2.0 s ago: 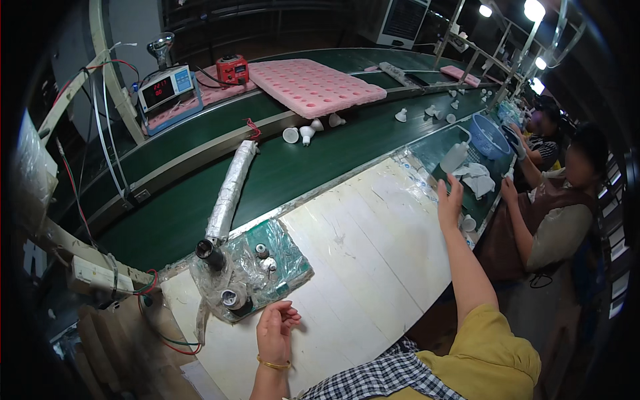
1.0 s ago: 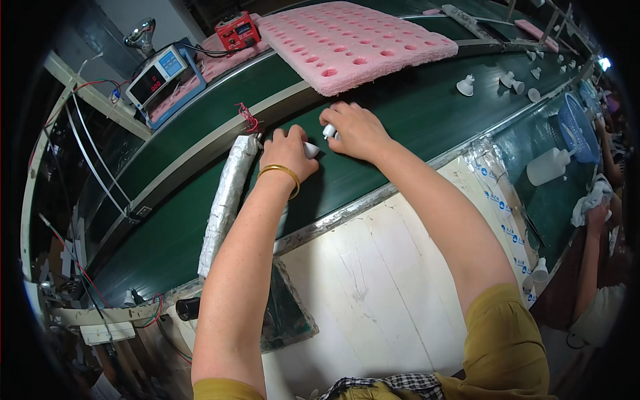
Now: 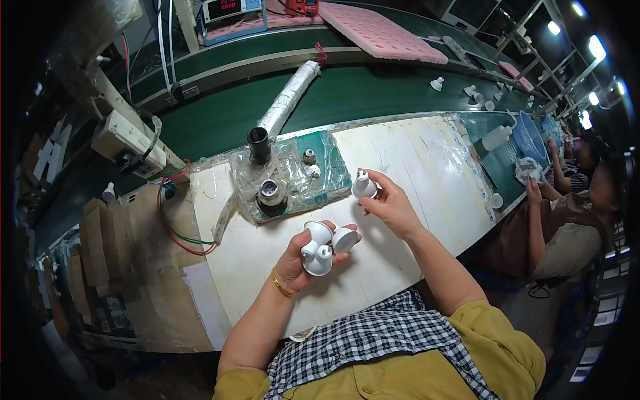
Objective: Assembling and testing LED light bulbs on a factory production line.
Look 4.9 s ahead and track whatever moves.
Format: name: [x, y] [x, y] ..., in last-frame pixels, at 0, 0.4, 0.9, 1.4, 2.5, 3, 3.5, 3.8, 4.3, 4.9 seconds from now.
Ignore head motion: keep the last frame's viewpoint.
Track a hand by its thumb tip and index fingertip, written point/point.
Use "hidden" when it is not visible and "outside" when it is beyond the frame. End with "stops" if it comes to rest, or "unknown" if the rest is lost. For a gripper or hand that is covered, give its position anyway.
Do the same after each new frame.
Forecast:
white LED bulb: [318, 233] [304, 231] [305, 242] [300, 241] [289, 234] hidden hidden hidden hidden hidden
white LED bulb: [318, 260] [370, 290] [370, 290] [370, 290] [370, 290] [372, 292] [386, 282] [364, 244] [349, 230] [349, 229]
white LED bulb: [344, 239] [322, 229] [316, 235] [313, 233] [312, 208] [330, 171] [337, 172] [336, 171] [250, 114] [199, 117]
white LED bulb: [364, 185] [332, 173] [329, 161] [327, 166] hidden hidden hidden hidden [234, 116] [234, 116]
left hand: [307, 228]/[332, 226] [311, 231]/[322, 219] [303, 229]/[325, 213] [298, 228]/[312, 215] [299, 229]/[309, 203] [372, 286]/[362, 275] [377, 287]/[371, 277] [363, 258]/[361, 245] [348, 247]/[348, 231] [339, 241]/[337, 224]
right hand: [359, 202]/[360, 175] [340, 180]/[344, 166] [327, 163]/[336, 157] [330, 168]/[337, 162] [317, 226]/[319, 197] [333, 184]/[329, 161] [330, 184]/[322, 153] [328, 186]/[320, 155] [257, 113]/[265, 100] [432, 212]/[441, 197]

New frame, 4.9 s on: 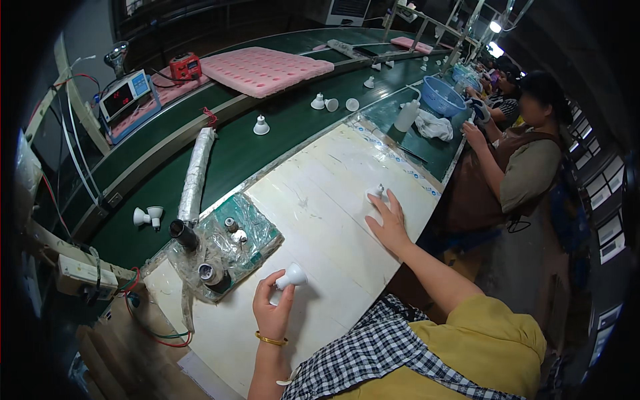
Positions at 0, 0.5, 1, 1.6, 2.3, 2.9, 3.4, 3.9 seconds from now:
white LED bulb: [292, 276] [283, 275] [278, 275] [281, 274] [277, 275] [283, 276] [289, 277] [282, 274]
white LED bulb: [377, 194] [260, 225] [252, 224] [237, 216] [125, 250] hidden hidden hidden
white LED bulb: [261, 125] [261, 125] [261, 125] [261, 125] [210, 175] [233, 239] [241, 235] [166, 211]
right hand: [372, 217]/[374, 201] [262, 238]/[262, 213] [251, 231]/[251, 214] [232, 217]/[236, 209] [222, 186]/[222, 169] [250, 231]/[254, 220] [252, 231]/[257, 222] [196, 201]/[198, 193]

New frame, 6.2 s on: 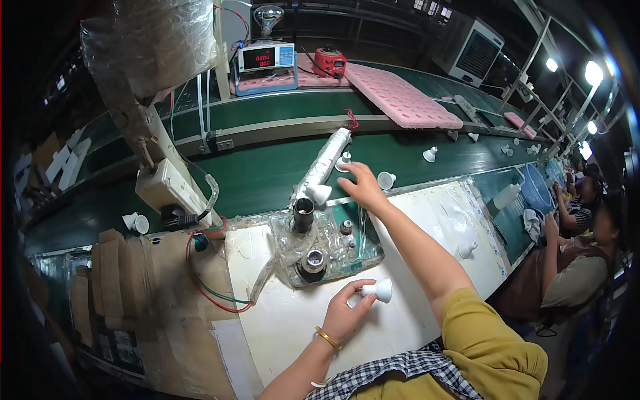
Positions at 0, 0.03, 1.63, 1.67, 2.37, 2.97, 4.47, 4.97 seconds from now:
white LED bulb: [344, 162] [344, 162] [357, 243] [356, 243] [295, 217] [221, 181] stops
white LED bulb: [319, 193] [321, 196] [227, 190] stops
white LED bulb: [386, 180] [386, 180] [386, 180] [386, 180] [386, 180] hidden [365, 244] [277, 160]
white LED bulb: [430, 154] [430, 154] [430, 154] [430, 154] [430, 154] [430, 154] [430, 154] [344, 168]
right hand: [339, 182]/[341, 168] [339, 181]/[340, 168] [359, 227]/[361, 229] [358, 227]/[360, 227] [312, 176]/[320, 168] [321, 186]/[328, 172] [362, 250]/[359, 224] [339, 177]/[340, 160]

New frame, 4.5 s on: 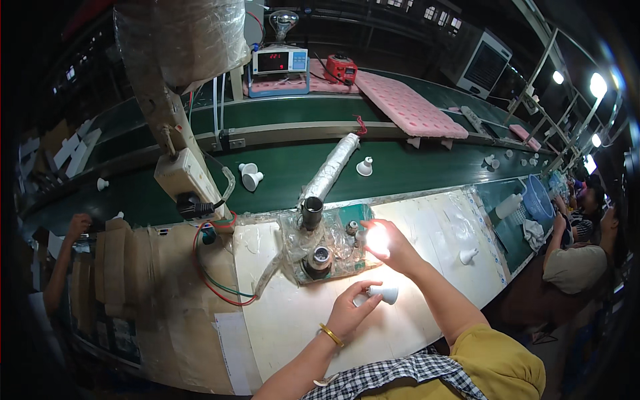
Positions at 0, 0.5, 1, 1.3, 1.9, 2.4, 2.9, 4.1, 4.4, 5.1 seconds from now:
white LED bulb: [360, 299] [358, 298] [358, 298] [359, 296] [360, 298] [360, 299] [352, 294] [358, 296] [356, 298] [345, 301]
white LED bulb: [384, 293] [383, 289] [383, 289] [384, 288] [385, 291] [386, 290] [374, 287] [382, 290] [381, 290] [365, 294]
white LED bulb: [468, 256] [468, 256] [468, 256] [468, 256] [468, 256] [468, 256] [468, 256] [374, 240] [366, 235] [252, 197]
white LED bulb: [374, 238] [226, 155] stops
white LED bulb: [365, 166] [354, 168] [369, 224] [369, 234] [376, 238] [296, 180] [280, 161] stops
white LED bulb: [414, 142] [414, 142] [414, 142] [414, 142] [414, 142] [414, 142] [414, 142] [414, 142] [414, 142] [364, 144]
left hand: [380, 299]/[380, 285] [377, 296]/[377, 283] [378, 297]/[377, 285] [378, 294]/[378, 283] [379, 296]/[378, 283] [380, 298]/[379, 285] [370, 293]/[368, 281] [378, 296]/[377, 282] [376, 297]/[376, 285] [362, 298]/[363, 288]
right hand: [368, 248]/[366, 222] [349, 178]/[351, 161] [367, 239]/[367, 216] [376, 249]/[364, 225] [375, 252]/[362, 227] [329, 202]/[331, 177] [454, 275]/[461, 264] [366, 253]/[366, 224] [365, 246]/[360, 221] [365, 155]/[371, 146]

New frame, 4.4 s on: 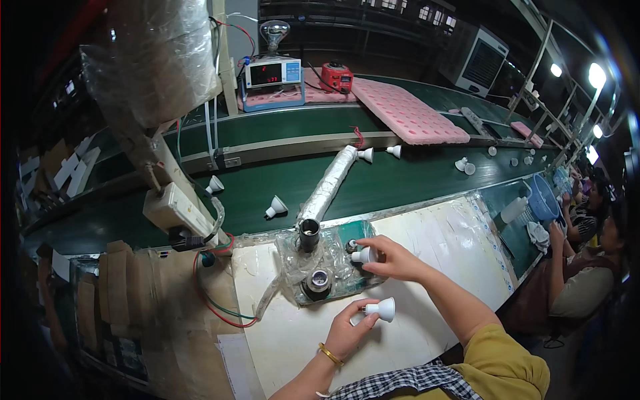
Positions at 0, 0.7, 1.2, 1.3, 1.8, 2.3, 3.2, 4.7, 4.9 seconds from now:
white LED bulb: [357, 318] [346, 321] [351, 316] [352, 317] [357, 314] [356, 317] [354, 321] [357, 331] [353, 330]
white LED bulb: [382, 309] [366, 313] [372, 307] [374, 307] [379, 306] [379, 307] [369, 307] [362, 316] [356, 314]
white LED bulb: [365, 255] [247, 221] [247, 221] [247, 221] [247, 221] [247, 221] hidden hidden hidden
white LED bulb: [366, 155] [361, 161] [379, 232] [376, 244] [372, 256] [363, 251] [231, 175] stops
white LED bulb: [394, 151] [394, 151] [394, 151] [394, 151] [394, 151] [394, 151] [363, 192] [338, 206] [154, 252]
left hand: [377, 317]/[377, 304] [363, 318]/[364, 307] [368, 313]/[369, 301] [369, 313]/[370, 301] [374, 310]/[374, 297] [372, 314]/[374, 302] [362, 313]/[365, 301] [345, 303]/[361, 304] [339, 303]/[356, 305]
right hand: [365, 265]/[358, 239] [363, 168]/[369, 157] [382, 248]/[385, 232] [382, 258]/[382, 245] [370, 263]/[373, 243] [366, 258]/[367, 237] [370, 209]/[372, 191] [337, 224]/[338, 193] [354, 181]/[365, 157]

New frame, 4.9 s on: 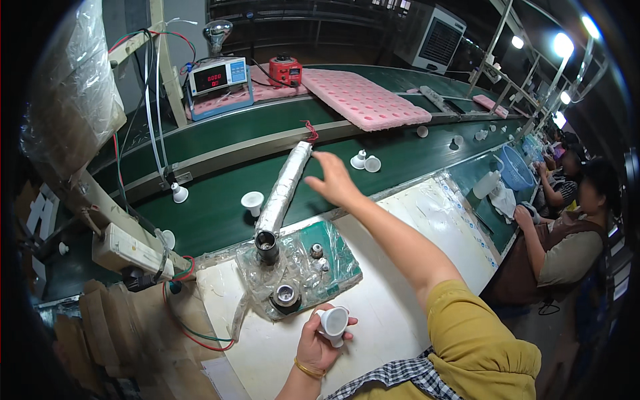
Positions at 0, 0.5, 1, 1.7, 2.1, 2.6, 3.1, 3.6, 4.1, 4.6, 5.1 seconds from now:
white LED bulb: [334, 338] hidden hidden [342, 345] [340, 343] [341, 340] [342, 337] [342, 330] [341, 329] stops
white LED bulb: [334, 321] [333, 331] [352, 343] [333, 334] [330, 331] [330, 328] [347, 321] [353, 310] [353, 306] [351, 306] [340, 300]
white LED bulb: [358, 160] [333, 176] [357, 323] [327, 326] [326, 320] [320, 314] [337, 275] [332, 259] [338, 258] [260, 213] [229, 239]
white LED bulb: [372, 163] [366, 220] [359, 276] [327, 268] [334, 267] [354, 297] hidden hidden hidden [244, 220] [188, 223]
left hand: [313, 313]/[332, 311] [318, 318]/[329, 315] [343, 321]/[352, 300] [333, 314]/[347, 295] [329, 314]/[341, 300] [324, 308]/[330, 288] [331, 309]/[337, 293] [335, 310]/[346, 297] [336, 310]/[340, 301] [337, 309]/[345, 296] [339, 309]/[337, 293]
right hand: [311, 179]/[320, 152] [328, 182]/[329, 172] [354, 285]/[350, 260] [344, 267]/[318, 262] [340, 278]/[320, 263] [350, 276]/[340, 263] [339, 268]/[349, 260] [331, 252]/[347, 256] [329, 257]/[348, 254] [265, 195]/[270, 198] [352, 308]/[337, 290]

